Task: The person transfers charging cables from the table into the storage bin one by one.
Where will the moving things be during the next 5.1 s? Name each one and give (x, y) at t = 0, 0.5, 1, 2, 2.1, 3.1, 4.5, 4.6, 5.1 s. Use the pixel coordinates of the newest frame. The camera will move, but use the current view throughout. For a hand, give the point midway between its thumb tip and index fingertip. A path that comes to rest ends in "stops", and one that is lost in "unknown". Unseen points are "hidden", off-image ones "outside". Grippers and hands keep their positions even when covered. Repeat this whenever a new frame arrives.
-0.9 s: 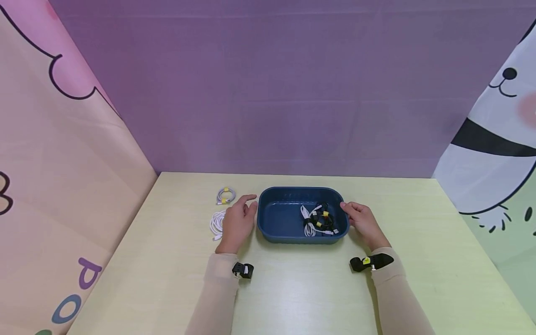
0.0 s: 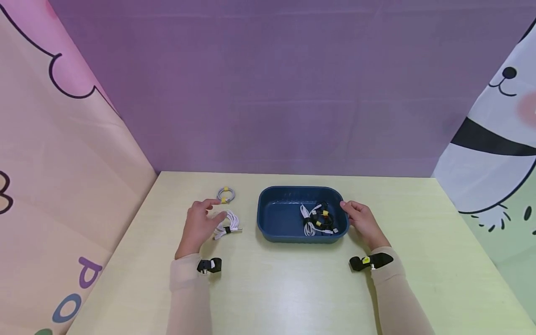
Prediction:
white coiled cable with black tie: (226, 223) (228, 220) (229, 220) (230, 219) (230, 218) (230, 216) (229, 211) stops
left hand: (217, 207) (225, 219) (226, 218) (225, 218) (225, 217) (227, 213) (227, 209) stops

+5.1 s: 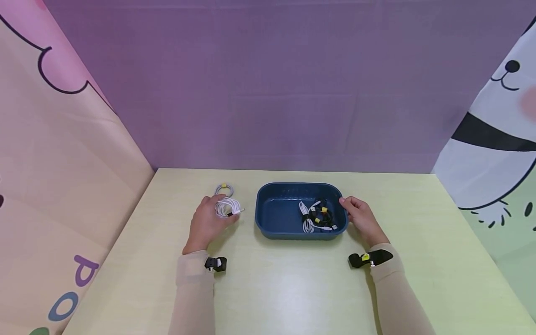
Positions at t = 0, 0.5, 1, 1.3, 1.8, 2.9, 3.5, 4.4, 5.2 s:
white coiled cable with black tie: (228, 207) (227, 206) (230, 204) (231, 202) (232, 201) (238, 199) (244, 197) (248, 195) (253, 195)
left hand: (225, 206) (225, 203) (227, 202) (229, 200) (230, 198) (235, 196) (241, 193) (244, 192) (249, 193)

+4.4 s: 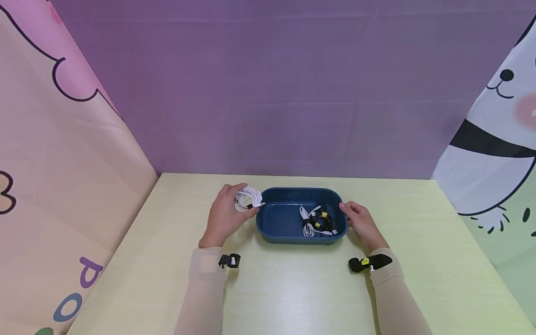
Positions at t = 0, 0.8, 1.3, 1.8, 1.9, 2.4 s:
white coiled cable with black tie: (249, 199) (254, 199) (259, 200) (262, 202) (264, 202) (270, 204)
left hand: (245, 196) (250, 197) (256, 197) (259, 199) (260, 199) (267, 201)

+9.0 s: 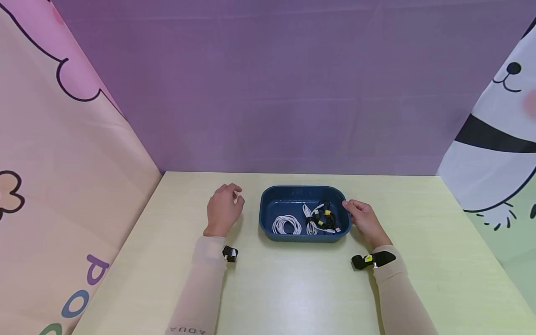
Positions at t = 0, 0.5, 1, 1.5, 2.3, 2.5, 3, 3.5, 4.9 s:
left hand: (234, 193) (228, 194) (227, 195) (226, 199) (225, 198) (226, 196) (226, 196) (226, 196) (220, 194)

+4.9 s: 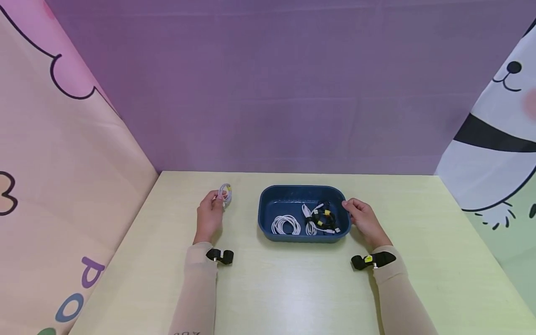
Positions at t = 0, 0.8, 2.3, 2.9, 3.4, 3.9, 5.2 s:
small lavender coiled cable with yellow ties: (225, 195) (229, 186) (241, 179) (246, 178) (249, 176) (256, 179) (270, 183)
left hand: (218, 194) (222, 185) (234, 181) (241, 181) (244, 181) (251, 182) (263, 187)

